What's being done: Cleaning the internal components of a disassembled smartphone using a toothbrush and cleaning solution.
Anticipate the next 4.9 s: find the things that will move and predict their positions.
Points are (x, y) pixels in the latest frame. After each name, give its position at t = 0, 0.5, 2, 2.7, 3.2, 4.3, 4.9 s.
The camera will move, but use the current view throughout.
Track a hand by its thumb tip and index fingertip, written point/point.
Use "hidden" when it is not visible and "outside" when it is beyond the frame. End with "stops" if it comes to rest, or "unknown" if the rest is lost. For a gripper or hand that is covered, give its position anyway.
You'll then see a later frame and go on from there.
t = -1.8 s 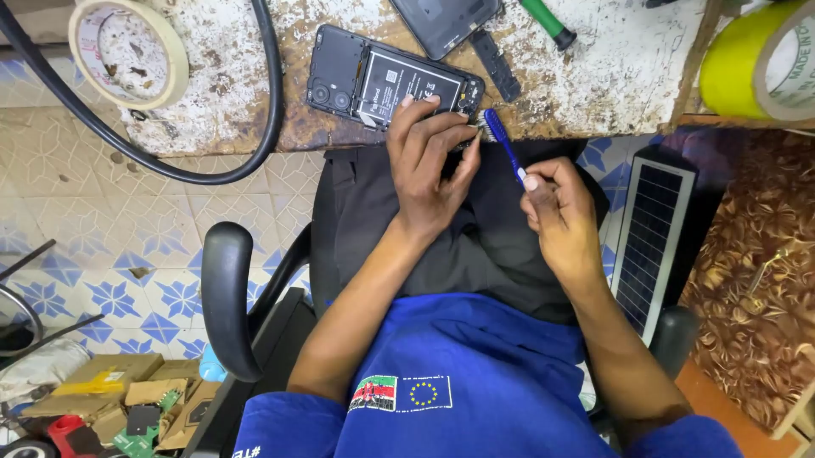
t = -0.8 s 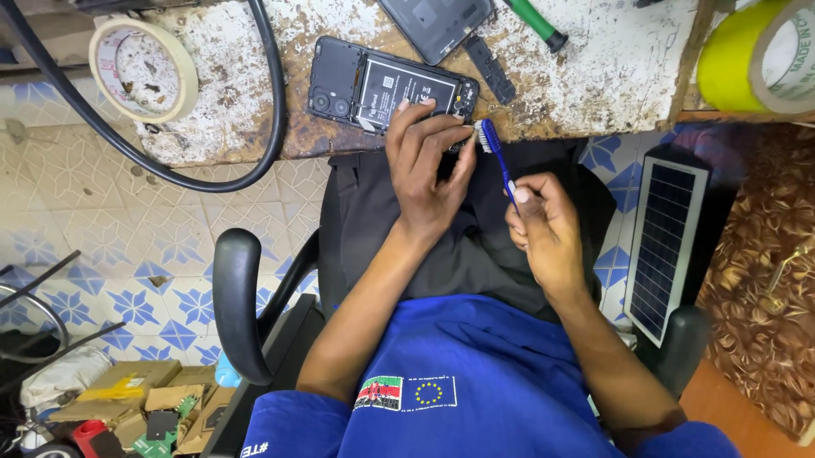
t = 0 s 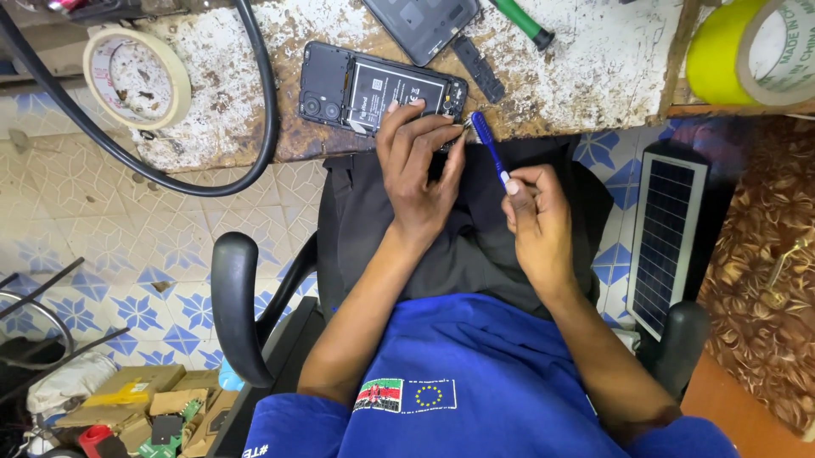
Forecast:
right hand: (514, 182)/(506, 178) (513, 185)/(505, 179) (521, 177)/(517, 170) (534, 171)/(527, 166) (532, 170)/(525, 164) (498, 208)/(502, 186) (498, 203)/(498, 182)

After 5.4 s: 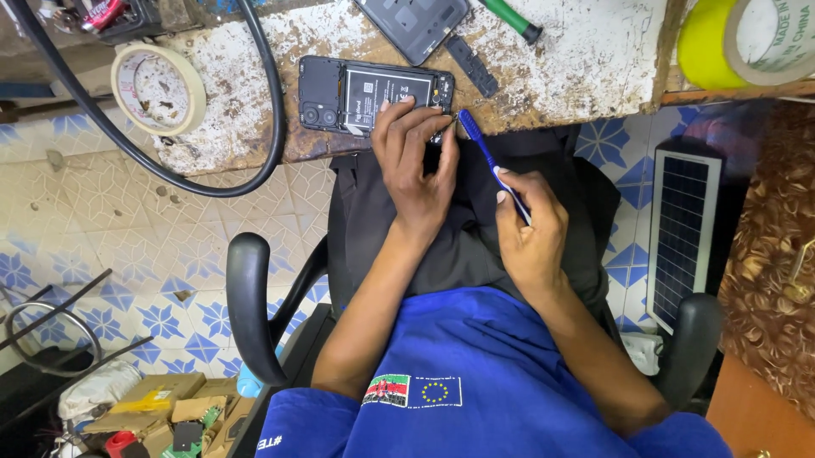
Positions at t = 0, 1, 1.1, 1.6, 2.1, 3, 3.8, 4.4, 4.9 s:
blue toothbrush: (490, 160) (484, 160) (494, 153) (512, 139) (498, 155) (503, 146) (502, 151) (518, 140) (494, 151)
right hand: (505, 190)/(497, 174) (498, 187)/(490, 170) (510, 179)/(500, 164) (521, 175)/(520, 152) (514, 180)/(504, 164) (526, 168)/(510, 154) (523, 172)/(511, 158) (536, 164)/(527, 146) (516, 174)/(504, 161)

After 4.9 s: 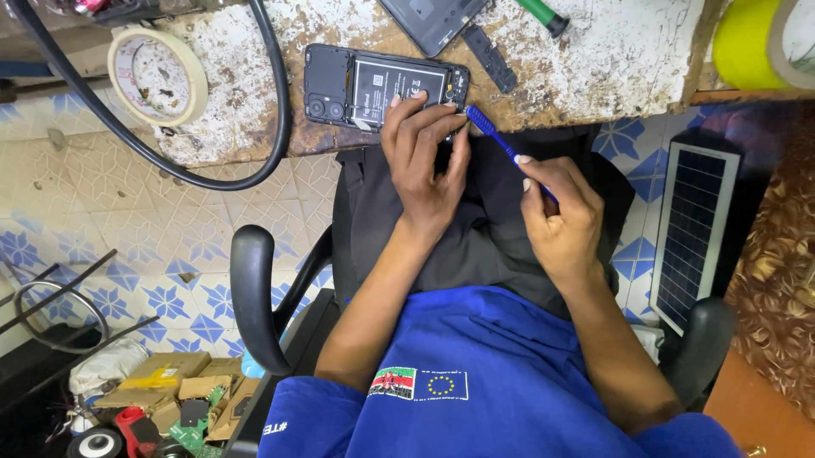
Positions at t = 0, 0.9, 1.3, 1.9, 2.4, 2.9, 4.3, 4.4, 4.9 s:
blue toothbrush: (511, 151) (509, 164) (503, 156) (495, 160) (491, 163) (501, 157) (500, 158) (501, 158) (507, 153)
right hand: (532, 176)/(520, 162) (519, 192)/(517, 173) (512, 184)/(508, 168) (505, 187)/(502, 174) (499, 190)/(497, 176) (512, 189)/(511, 173) (511, 182)/(507, 168) (515, 181)/(508, 169) (520, 180)/(515, 167)

